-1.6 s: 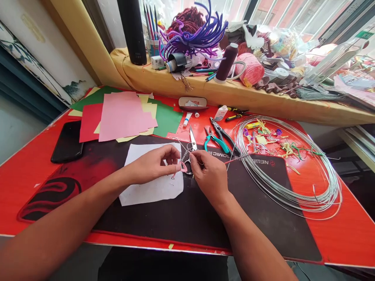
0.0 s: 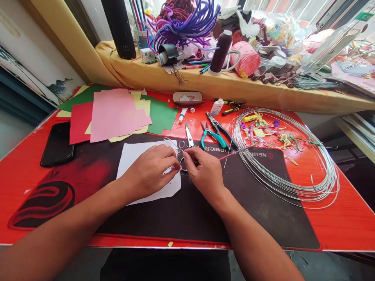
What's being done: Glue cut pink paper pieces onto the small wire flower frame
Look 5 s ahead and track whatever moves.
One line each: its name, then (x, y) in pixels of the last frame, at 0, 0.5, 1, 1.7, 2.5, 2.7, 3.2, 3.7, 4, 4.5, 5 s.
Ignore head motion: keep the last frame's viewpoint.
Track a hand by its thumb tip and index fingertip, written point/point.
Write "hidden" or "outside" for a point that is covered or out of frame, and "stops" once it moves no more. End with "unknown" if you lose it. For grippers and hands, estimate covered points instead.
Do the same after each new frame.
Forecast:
small wire flower frame with pink wrapping: (179, 160) (179, 160) (179, 160) (179, 161) (173, 161) (171, 162) (167, 152) (165, 159) (161, 153) (165, 157) (166, 158)
long thin reddish wire: (222, 158) (223, 157) (224, 157) (223, 157) (220, 159) (219, 160) (217, 160) (219, 160) (219, 160) (214, 161) (213, 162)
left hand: (177, 166)/(177, 169) (178, 166)/(178, 168) (175, 165)/(174, 168) (173, 164)/(175, 167) (172, 148)/(172, 143) (176, 153)/(170, 154) (169, 146)/(163, 147) (174, 151)/(172, 153) (167, 139)/(164, 143) (172, 144)/(169, 147) (174, 145)/(170, 148)
right hand: (185, 153)/(182, 158) (186, 152)/(183, 156) (188, 151)/(184, 154) (185, 153)/(182, 156) (182, 155)/(179, 159) (180, 157)/(177, 160) (177, 159)/(176, 159) (181, 155)/(179, 159) (178, 156)/(176, 158) (170, 162)/(172, 167) (171, 162)/(173, 167)

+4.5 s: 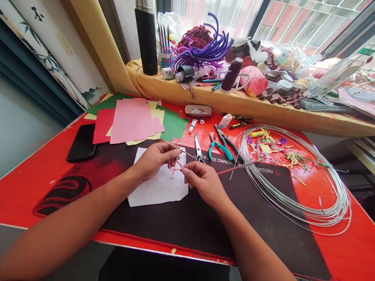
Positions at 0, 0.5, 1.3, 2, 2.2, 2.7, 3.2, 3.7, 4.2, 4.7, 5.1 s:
right hand: (181, 168)/(182, 173) (182, 169)/(182, 173) (181, 168)/(183, 173) (184, 168)/(184, 172) (184, 167)/(184, 173) (184, 168)/(183, 171) (183, 169)/(183, 173) (182, 168)/(184, 174) (189, 165)/(189, 169) (183, 171)/(179, 173) (182, 172)/(178, 174)

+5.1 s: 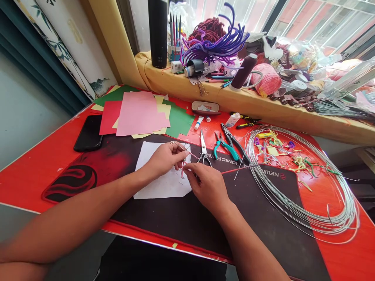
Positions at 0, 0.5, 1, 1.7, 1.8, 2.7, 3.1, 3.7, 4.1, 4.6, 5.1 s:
right hand: (187, 169)/(182, 170) (187, 169)/(181, 171) (187, 169)/(182, 172) (185, 171)/(179, 172) (185, 171)/(180, 172) (188, 169)/(184, 169) (192, 166)/(187, 168) (189, 168)/(186, 168) (189, 167)/(186, 170) (193, 166)/(190, 166) (193, 166)/(190, 168)

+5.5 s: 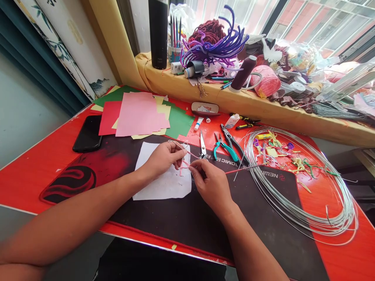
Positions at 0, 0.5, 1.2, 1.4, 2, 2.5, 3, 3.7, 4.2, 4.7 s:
right hand: (192, 168)/(190, 169) (192, 167)/(190, 169) (192, 167)/(190, 169) (191, 167)/(190, 168) (191, 167)/(190, 168) (192, 167)/(190, 169) (191, 167)/(189, 168) (187, 170)/(183, 173) stops

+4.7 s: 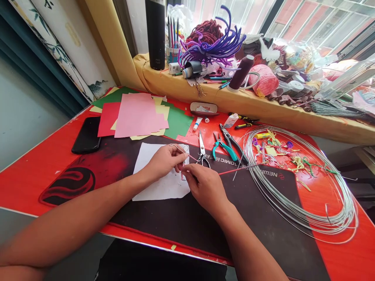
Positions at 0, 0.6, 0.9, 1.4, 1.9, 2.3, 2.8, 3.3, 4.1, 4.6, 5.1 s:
small wire flower frame with pink wrapping: (182, 166) (182, 167) (182, 164) (181, 164) (182, 164) (182, 160) (184, 160) (184, 160) (183, 161) (182, 158) (177, 151)
long thin reddish wire: (223, 173) (223, 173) (228, 171) (226, 171) (232, 171) (231, 172) (230, 172) (230, 172) (229, 173) (230, 173) (233, 174)
left hand: (192, 155)/(186, 158) (193, 157)/(186, 158) (191, 154)/(184, 154) (189, 153)/(184, 152) (191, 151)/(185, 153) (190, 148)/(184, 151) (192, 150)/(185, 152) (191, 149)/(185, 152) (191, 151)/(186, 153) (188, 146)/(183, 149) (184, 142)/(179, 143)
right hand: (186, 170)/(181, 173) (186, 170)/(180, 173) (193, 167)/(186, 166) (190, 168)/(185, 168) (196, 163)/(192, 164) (195, 162)/(192, 166) (193, 164)/(190, 167) (192, 165)/(190, 168) (190, 166)/(187, 168) (192, 165)/(189, 167) (196, 160)/(193, 165)

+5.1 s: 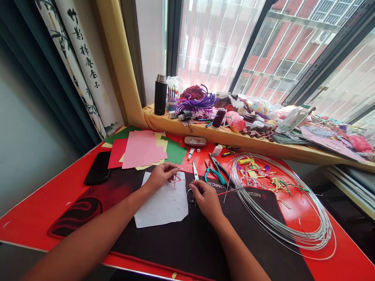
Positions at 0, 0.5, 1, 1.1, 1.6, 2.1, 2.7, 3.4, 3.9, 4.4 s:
small wire flower frame with pink wrapping: (176, 177) (177, 182) (179, 189) (179, 190) (178, 189) (179, 190) (179, 191) (179, 187) stops
left hand: (182, 169)/(177, 171) (184, 173)/(179, 176) (188, 180)/(182, 181) (188, 180)/(182, 181) (188, 179)/(182, 181) (187, 179)/(182, 181) (187, 181)/(183, 183) (187, 178)/(181, 179) (188, 179)/(181, 180) (186, 176)/(181, 178)
right hand: (191, 184)/(189, 189) (187, 190)/(184, 189) (183, 194)/(180, 193) (183, 194)/(180, 193) (183, 194)/(181, 195) (183, 193)/(180, 192) (183, 196)/(178, 197) (187, 190)/(184, 190) (185, 193)/(182, 193) (189, 189)/(186, 190)

